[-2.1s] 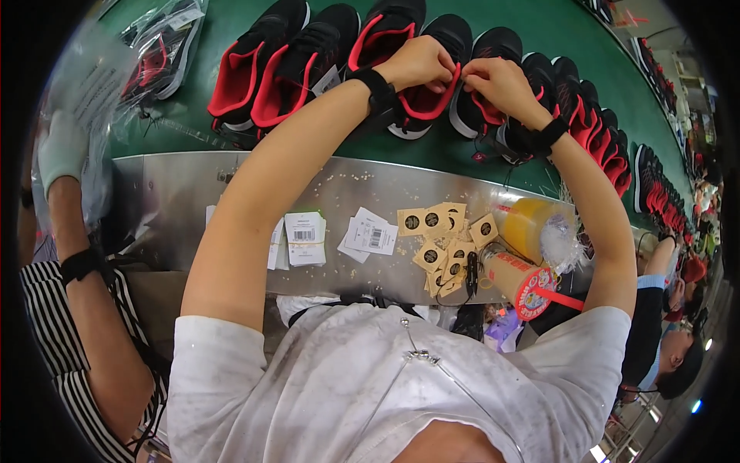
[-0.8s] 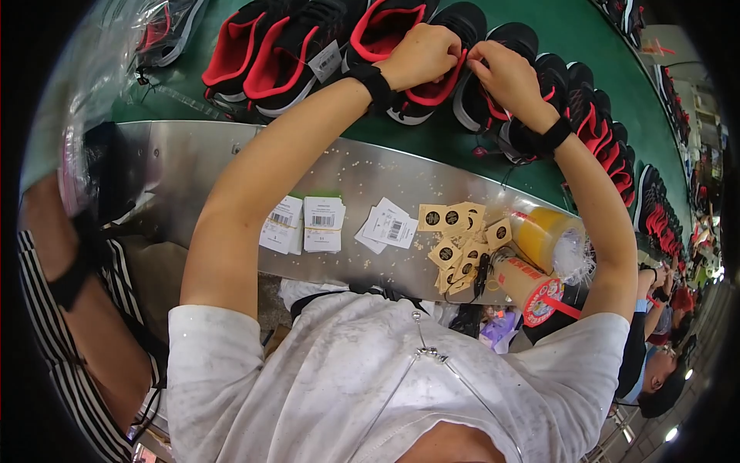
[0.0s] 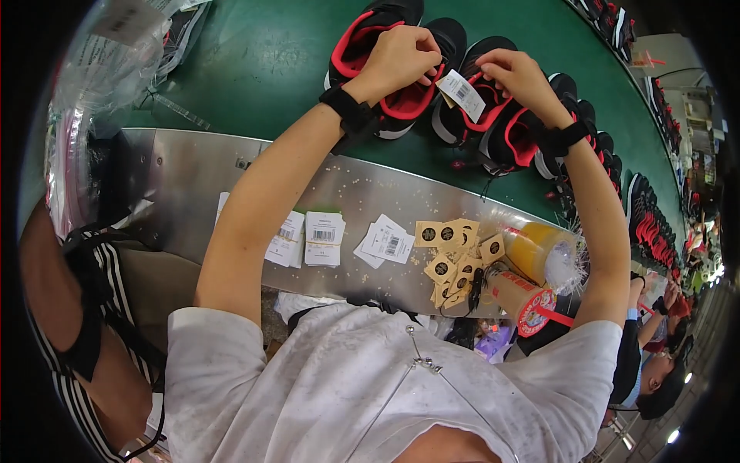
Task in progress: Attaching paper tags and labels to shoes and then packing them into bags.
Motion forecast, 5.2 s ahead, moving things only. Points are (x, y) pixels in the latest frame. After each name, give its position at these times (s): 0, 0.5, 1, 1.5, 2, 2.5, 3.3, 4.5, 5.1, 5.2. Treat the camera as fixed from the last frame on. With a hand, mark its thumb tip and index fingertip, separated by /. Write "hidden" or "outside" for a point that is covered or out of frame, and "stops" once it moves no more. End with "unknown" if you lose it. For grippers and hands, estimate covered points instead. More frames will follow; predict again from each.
white barcode tag bundle: (461, 95) (443, 86) (428, 83) (414, 80) (415, 82) (373, 35) outside stops
white barcode tag bundle: (392, 243) (392, 243) (392, 243) (392, 243) (392, 243) (397, 246) (420, 246) (472, 247) (542, 255) (546, 261)
black sneaker with red lining: (419, 88) (357, 92) stops
left hand: (443, 58)/(439, 60) (433, 48)/(435, 49) (426, 52)/(423, 31) (417, 51)/(420, 36) (418, 70)/(419, 52) (402, 251)/(399, 231) (421, 246)/(421, 238) (470, 250)/(473, 240) (532, 259)/(535, 253) (541, 265)/(545, 261)
right hand: (487, 69)/(484, 70) (461, 57)/(455, 56) (441, 47)/(430, 45) (426, 49)/(423, 48) (441, 56)/(443, 47) unknown

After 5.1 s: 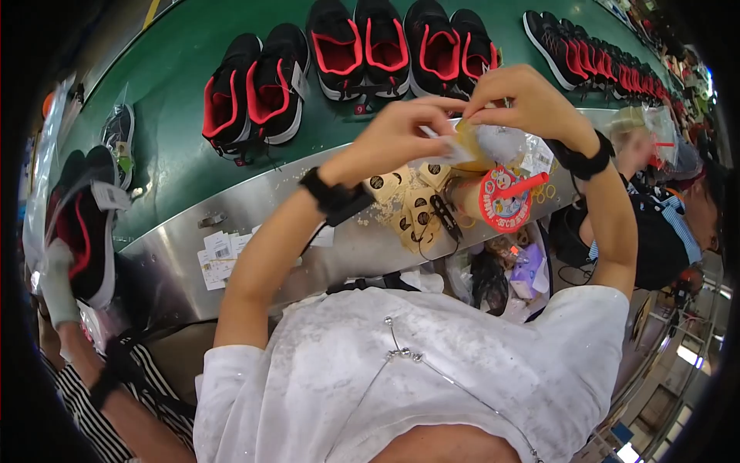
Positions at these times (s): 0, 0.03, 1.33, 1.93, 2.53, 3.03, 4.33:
white barcode tag bundle: (454, 145) (465, 148) hidden outside (355, 2) (339, 10) (307, 34)
black sneaker with red lining: (383, 46) (383, 46) (383, 46) (322, 29) (332, 48) (323, 51) (288, 61)
left hand: (442, 156)/(443, 148) (460, 155)/(462, 148) (437, 76)/(427, 64) (377, 17)/(368, 24) (349, 41)/(348, 38) (338, 40)/(340, 36) (309, 30)/(302, 20)
right hand: (481, 127)/(475, 122) (488, 122)/(482, 116) (453, 60)/(431, 43) outside (359, 28)/(354, 24) (347, 30)/(347, 27) (316, 18)/(313, 28)

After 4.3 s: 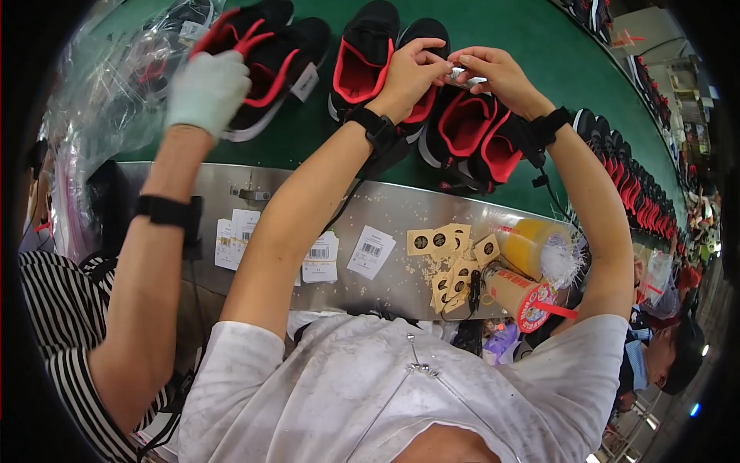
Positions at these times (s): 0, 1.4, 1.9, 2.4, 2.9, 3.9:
white barcode tag bundle: (465, 78) (489, 121) stops
white barcode tag bundle: hidden hidden hidden hidden (371, 247) (450, 268)
black sneaker with red lining: (421, 83) (388, 98) stops
left hand: (454, 65)/(447, 46) (444, 138)/(430, 138) (381, 243)/(361, 224) (382, 246)/(366, 224) (378, 242)/(371, 232) (452, 252)/(452, 242)
right hand: (465, 57)/(453, 61) (608, 406)/(601, 385) (429, 253)/(437, 235) (428, 243)/(436, 238) (436, 258)/(440, 255) (477, 290)/(475, 277)

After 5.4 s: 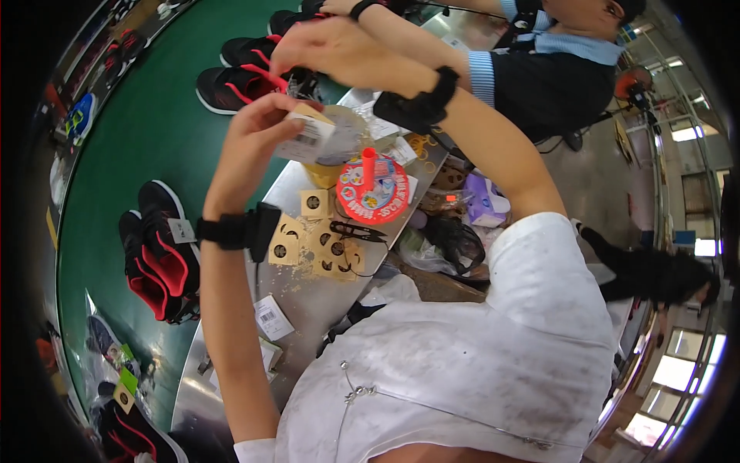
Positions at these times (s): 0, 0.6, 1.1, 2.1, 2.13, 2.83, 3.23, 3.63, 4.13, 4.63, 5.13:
white barcode tag bundle: (305, 134) (270, 122) (273, 122) (225, 63) (221, 58) (285, 103) (261, 112) (251, 116) (237, 121) hidden hidden
black sneaker with red lining: (254, 56) (254, 56) (254, 56) (240, 84) (241, 84) (242, 115) (244, 119) (237, 127) (227, 135) (206, 150) (186, 225)
left hand: (301, 125)/(304, 115) (250, 108)/(244, 105) (259, 110)/(250, 110) (252, 74)/(244, 82) (256, 75)/(249, 87) (238, 103)/(233, 104) (248, 108)/(248, 105) (247, 114)/(246, 110) (233, 122)/(237, 120) (214, 114)/(218, 110) (221, 118)/(213, 107)
right hand: (290, 59)/(281, 72) (281, 76)/(247, 73) (275, 90)/(244, 77) (228, 27)/(226, 28) (236, 20)/(235, 23) (270, 84)/(264, 87) (255, 98)/(254, 97) (246, 99)/(248, 98) (238, 102)/(236, 92) (221, 99)/(223, 105) (221, 109)/(223, 109)

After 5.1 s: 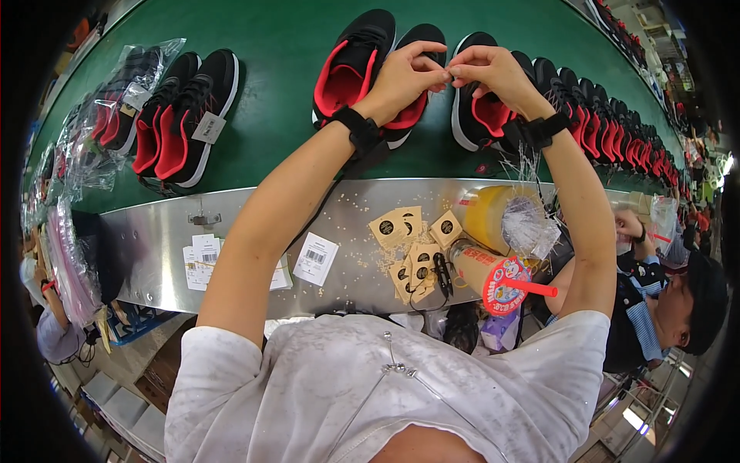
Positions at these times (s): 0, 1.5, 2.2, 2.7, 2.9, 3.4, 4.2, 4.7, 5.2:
black thread snips with cord loop: (443, 274) (443, 274) (419, 258) (408, 238) (437, 240) (448, 252) stops
left hand: (452, 76)/(447, 53) (329, 259)/(313, 241) (372, 255)/(396, 239) (366, 248)/(391, 235) (367, 246)/(390, 235) (370, 243)/(393, 230) (337, 246)/(325, 227) (340, 230)/(327, 223) (375, 243)/(374, 237)
right hand: (459, 69)/(454, 67) (459, 360)/(451, 349) (395, 281)/(393, 264) (405, 255)/(407, 252) (436, 265)/(438, 262) (414, 247)/(417, 239) (479, 289)/(483, 289) (388, 240)/(397, 230) (408, 239)/(410, 226)

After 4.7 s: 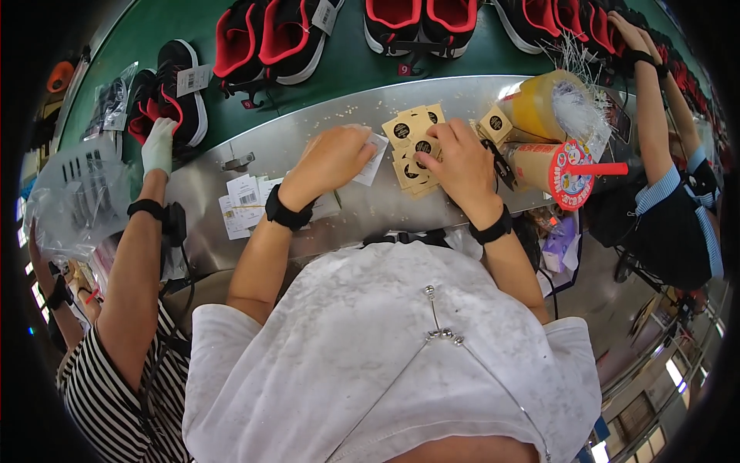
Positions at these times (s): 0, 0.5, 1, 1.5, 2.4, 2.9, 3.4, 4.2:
white barcode tag bundle: hidden (418, 157) (492, 85) (577, 79) (567, 43) (563, 45) (555, 35) outside
left hand: (375, 148)/(361, 144) (413, 147)/(411, 141) (486, 75)/(487, 61) (580, 77)/(581, 68) (574, 30)/(561, 17) (575, 32)/(560, 19) (560, 27)/(550, 16) (518, 37)/(504, 29)
right hand: (430, 151)/(437, 138) (449, 140)/(449, 127) (630, 212)/(624, 191) (608, 72)/(609, 72) (615, 44)/(607, 12) (599, 44)/(593, 14) (586, 33)/outside outside

